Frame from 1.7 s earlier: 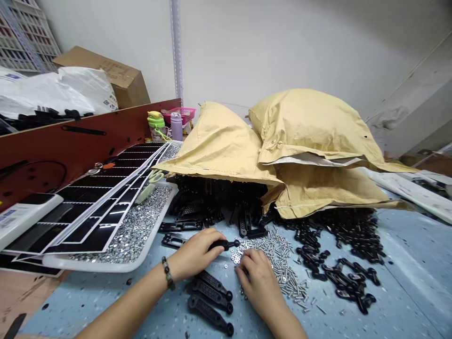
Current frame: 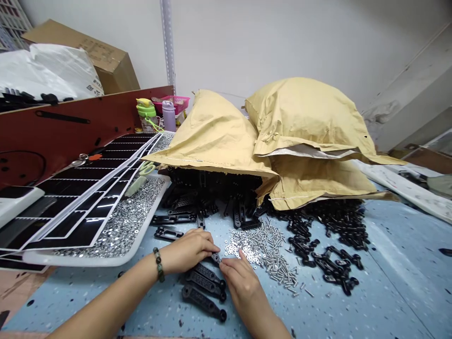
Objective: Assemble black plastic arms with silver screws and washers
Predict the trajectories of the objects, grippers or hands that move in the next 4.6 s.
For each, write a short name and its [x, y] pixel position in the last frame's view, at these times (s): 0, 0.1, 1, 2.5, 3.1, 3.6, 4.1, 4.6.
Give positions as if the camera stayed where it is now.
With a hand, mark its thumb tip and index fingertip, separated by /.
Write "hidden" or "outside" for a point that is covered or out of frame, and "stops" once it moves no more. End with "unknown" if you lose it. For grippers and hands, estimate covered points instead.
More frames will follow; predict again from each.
black plastic arm: [208, 255] [209, 259] [213, 276] [208, 276] stops
black plastic arm: hidden [251, 225] [250, 224] [225, 235] [216, 244] [210, 265] [201, 264] [201, 264]
left hand: [213, 253]/[223, 255] [212, 255]/[222, 257] [207, 269]/[222, 270] [230, 238]/[226, 242] [217, 247]/[223, 244] [208, 261]/[219, 261] [269, 240]/[266, 237] [250, 222]/[252, 223]
right hand: [231, 273]/[217, 268] [230, 275]/[216, 270] [260, 227]/[254, 217] [231, 232]/[232, 232] [231, 254]/[230, 246] [248, 264]/[244, 248] [274, 251]/[269, 246] [245, 263]/[240, 266]

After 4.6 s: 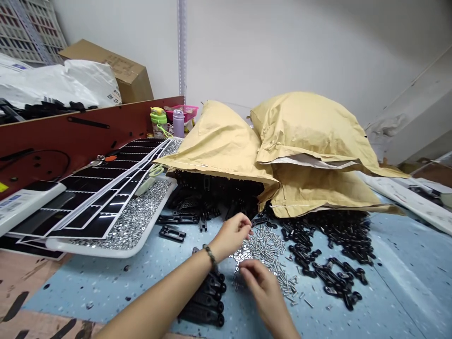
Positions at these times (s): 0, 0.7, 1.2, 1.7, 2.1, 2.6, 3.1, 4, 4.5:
left hand: [250, 225]/[252, 227] [207, 265]/[207, 271] [211, 277]/[210, 284] [201, 253]/[202, 250] [183, 263]/[189, 259] [180, 287]/[184, 293] [194, 303]/[202, 301] [198, 301]/[210, 314] [207, 311]/[207, 261]
right hand: [243, 265]/[239, 267] [218, 266]/[214, 264] [274, 259]/[271, 260] [272, 255]/[271, 261] [231, 283]/[232, 293] [216, 291]/[211, 293] [213, 289]/[203, 289] [272, 261]/[268, 266] [252, 284]/[249, 286]

